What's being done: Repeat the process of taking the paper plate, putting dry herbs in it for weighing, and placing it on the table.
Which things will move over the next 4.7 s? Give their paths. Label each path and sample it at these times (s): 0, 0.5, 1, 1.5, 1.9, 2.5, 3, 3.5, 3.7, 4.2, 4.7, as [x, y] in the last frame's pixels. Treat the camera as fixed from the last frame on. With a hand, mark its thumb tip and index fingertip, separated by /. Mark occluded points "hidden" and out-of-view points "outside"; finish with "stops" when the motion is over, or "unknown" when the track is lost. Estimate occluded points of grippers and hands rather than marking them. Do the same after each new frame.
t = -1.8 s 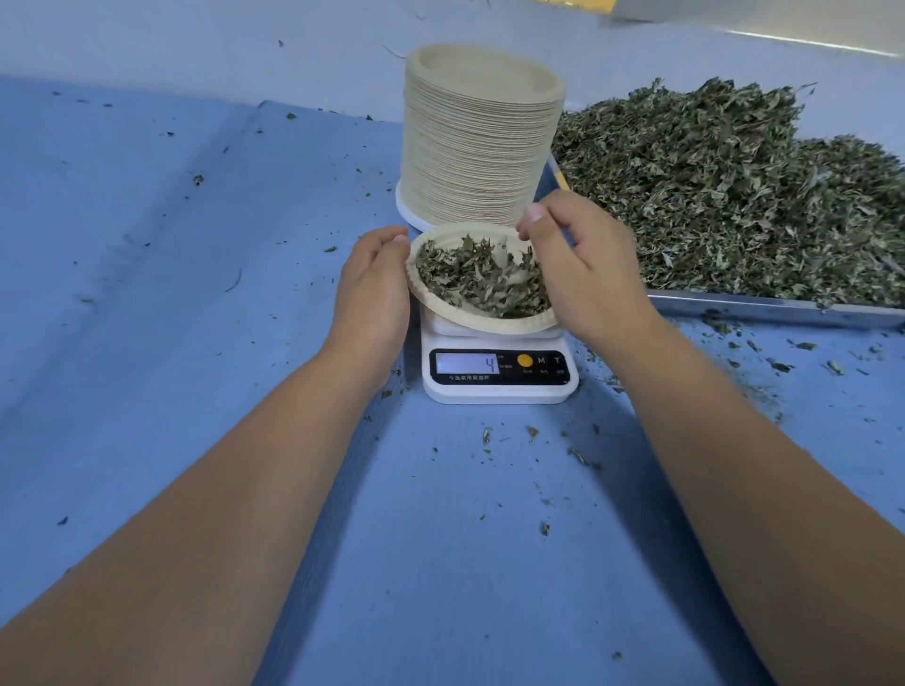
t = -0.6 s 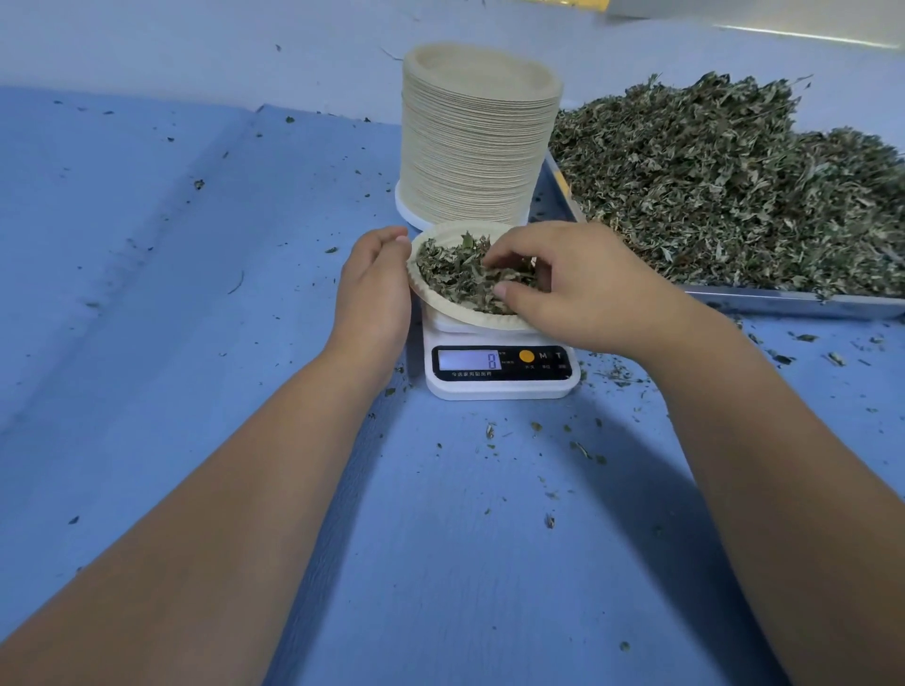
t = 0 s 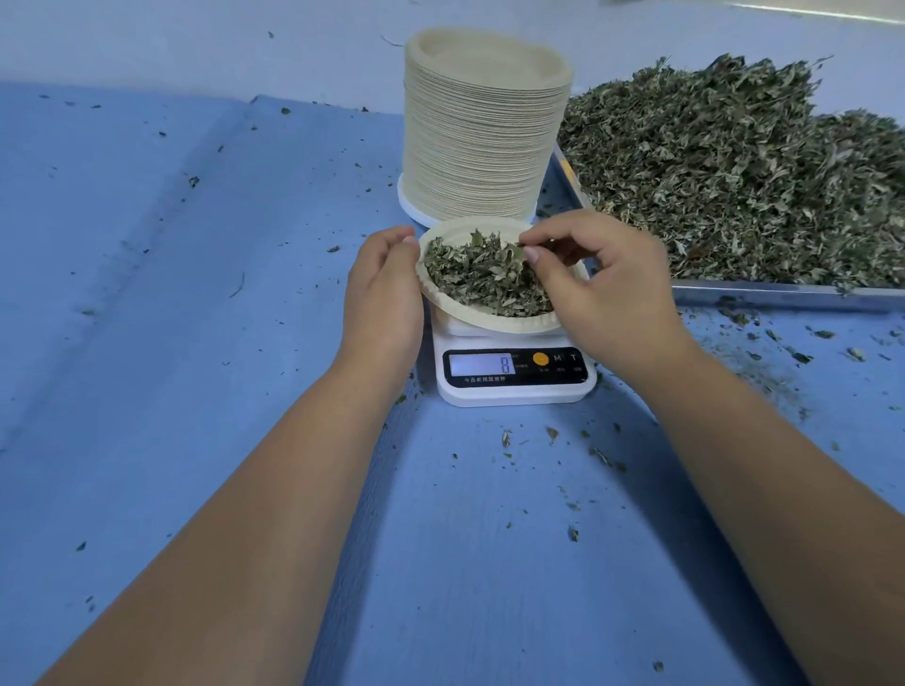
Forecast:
pinch of dried herbs: [523, 259] [592, 206] hidden hidden hidden hidden hidden hidden hidden hidden hidden
pinch of dried herbs: hidden hidden hidden hidden hidden hidden hidden hidden hidden [443, 263] [503, 183]
left hand: [412, 245]/[426, 234] [416, 247]/[428, 234] [415, 247]/[427, 234] [418, 248]/[431, 235] [418, 250]/[428, 235] [421, 250]/[440, 236] [418, 250]/[428, 227] [415, 245]/[454, 242] [364, 226]/[411, 221] [380, 230]/[421, 234] [406, 239]/[439, 246]
right hand: [536, 247]/[525, 240] [615, 202]/[612, 191] [663, 221]/[665, 199] [524, 239]/[514, 220] [441, 239]/[454, 232] [500, 187]/[498, 187] [673, 225]/[666, 201] [441, 253]/[474, 237] [433, 270]/[449, 243] [442, 247]/[439, 240] [498, 156]/[511, 147]

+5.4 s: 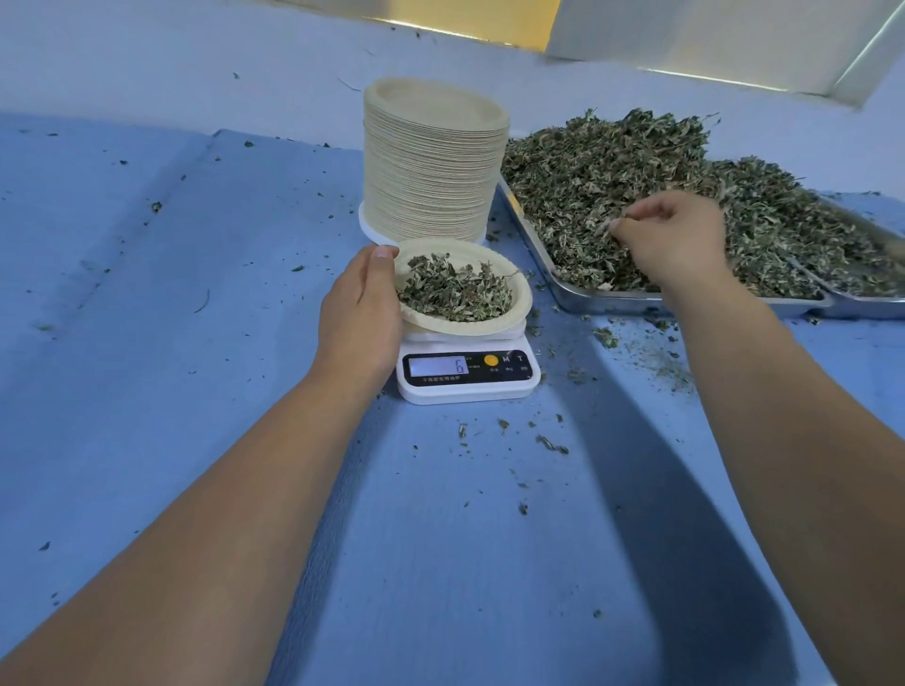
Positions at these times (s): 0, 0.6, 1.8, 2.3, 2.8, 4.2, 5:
beige paper plate: [458, 286] [458, 286] [458, 286] [458, 286] [458, 286] [458, 286] [332, 259]
pinch of dried herbs: hidden [560, 268] [464, 234] hidden hidden hidden hidden
left hand: [373, 250]/[405, 250] [373, 250]/[403, 248] [373, 251]/[406, 255] [370, 249]/[401, 250] [371, 251]/[402, 255] [373, 247]/[395, 235] [246, 246]/[249, 212]
right hand: [611, 216]/[621, 216] [560, 252]/[574, 279] [448, 203]/[459, 213] [433, 183]/[469, 219] [427, 173]/[444, 217] [536, 259]/[524, 267] [400, 264]/[412, 272]

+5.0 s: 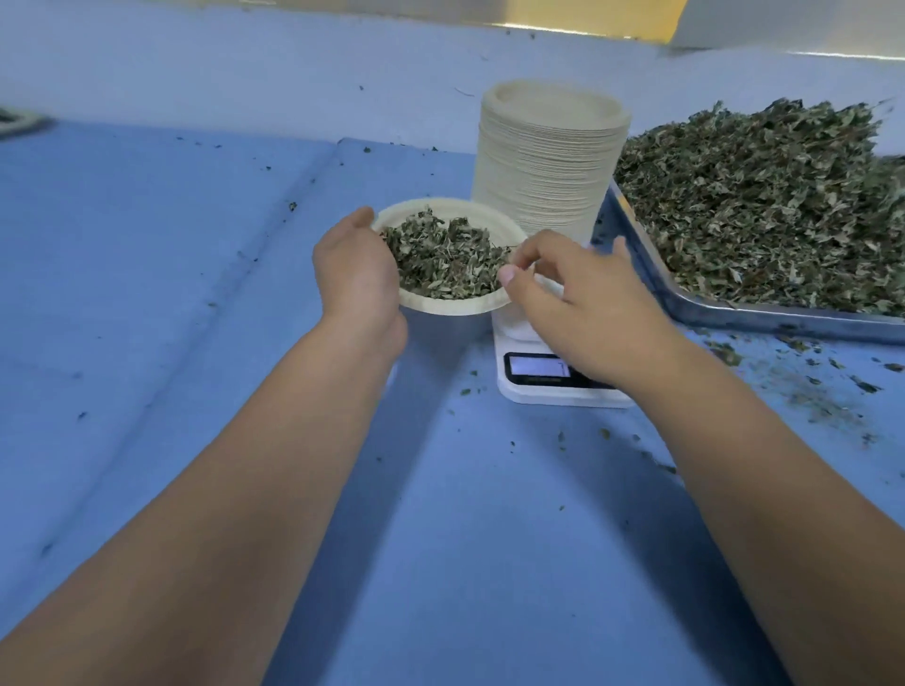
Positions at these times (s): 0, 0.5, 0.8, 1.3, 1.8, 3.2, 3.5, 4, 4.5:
beige paper plate: [448, 256] [265, 257] [160, 290] [61, 292] outside outside stops
left hand: [370, 242]/[374, 212] [170, 253]/[169, 227] unknown
right hand: [512, 264]/[521, 272] [304, 302]/[323, 276] [194, 334]/[231, 309] [74, 328]/[110, 306] [7, 211]/[23, 203] outside/[19, 216] [55, 220]/[77, 252] [363, 238]/[331, 256] [656, 238]/[666, 242]

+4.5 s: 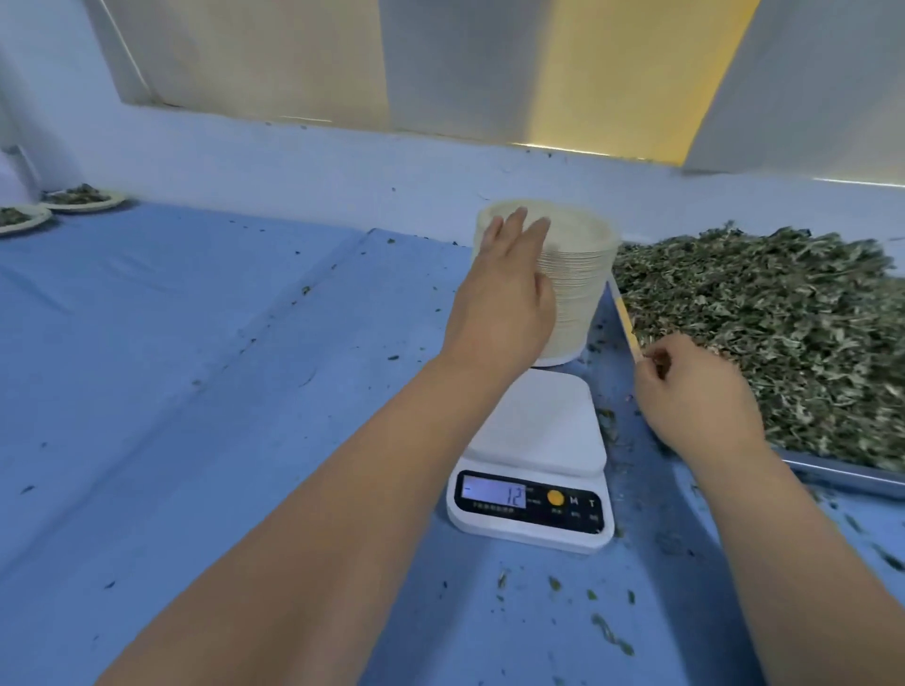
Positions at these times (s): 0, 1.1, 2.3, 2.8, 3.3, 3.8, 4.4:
beige paper plate: [554, 226] [554, 226] [560, 217] [570, 276] [527, 391] [523, 409] [523, 409]
left hand: [524, 269]/[538, 218] [528, 237]/[538, 237] [508, 219]/[530, 207] [468, 283]/[500, 264] [447, 380]/[469, 369] [399, 384]/[435, 353] [414, 378]/[445, 362]
right hand: [643, 357]/[656, 362] [629, 373]/[656, 401] [627, 374]/[652, 396] [631, 378]/[653, 404] [642, 376]/[659, 402] [636, 369]/[658, 399] [638, 373]/[659, 392]

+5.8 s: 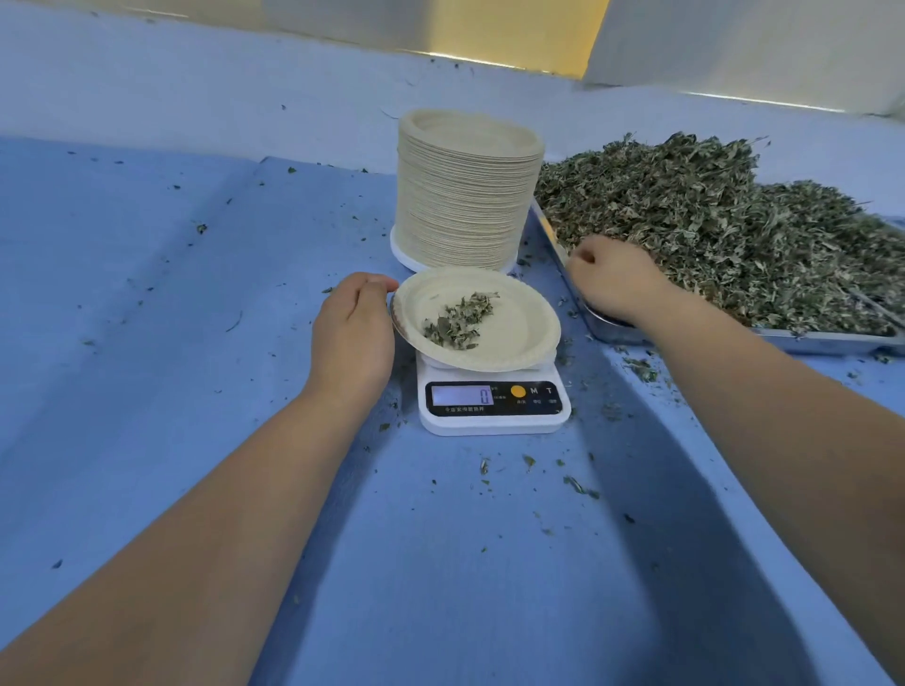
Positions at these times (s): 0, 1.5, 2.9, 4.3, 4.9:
left hand: [373, 289]/[404, 290] [365, 288]/[388, 283] [411, 286]/[428, 264] [397, 279]/[418, 308] [393, 283]/[424, 285]
right hand: [574, 258]/[581, 272] [571, 279]/[600, 318] [578, 247]/[587, 275] [584, 283]/[609, 318] [612, 262]/[611, 272]

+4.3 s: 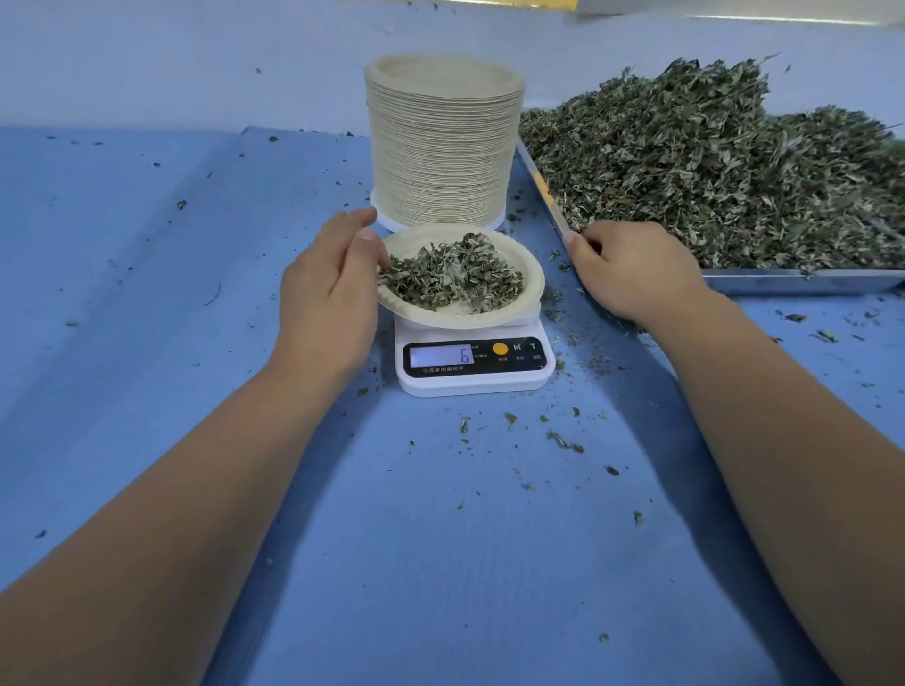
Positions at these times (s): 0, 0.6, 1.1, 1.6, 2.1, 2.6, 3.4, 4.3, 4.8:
beige paper plate: [460, 276] [460, 276] [460, 276] [460, 276] [460, 276] [460, 276] [372, 255] outside outside
left hand: [363, 237]/[390, 267] [360, 243]/[394, 243] [353, 235]/[366, 223] [370, 256]/[376, 256] [408, 251]/[394, 229] [426, 251]/[394, 206] [290, 221]/[293, 220] outside outside
right hand: [571, 232]/[601, 268] [600, 207]/[601, 218] [595, 191]/[602, 216] [400, 221]/[412, 238] [439, 250]/[432, 234] [517, 222]/[502, 227] [419, 258]/[449, 260] outside outside

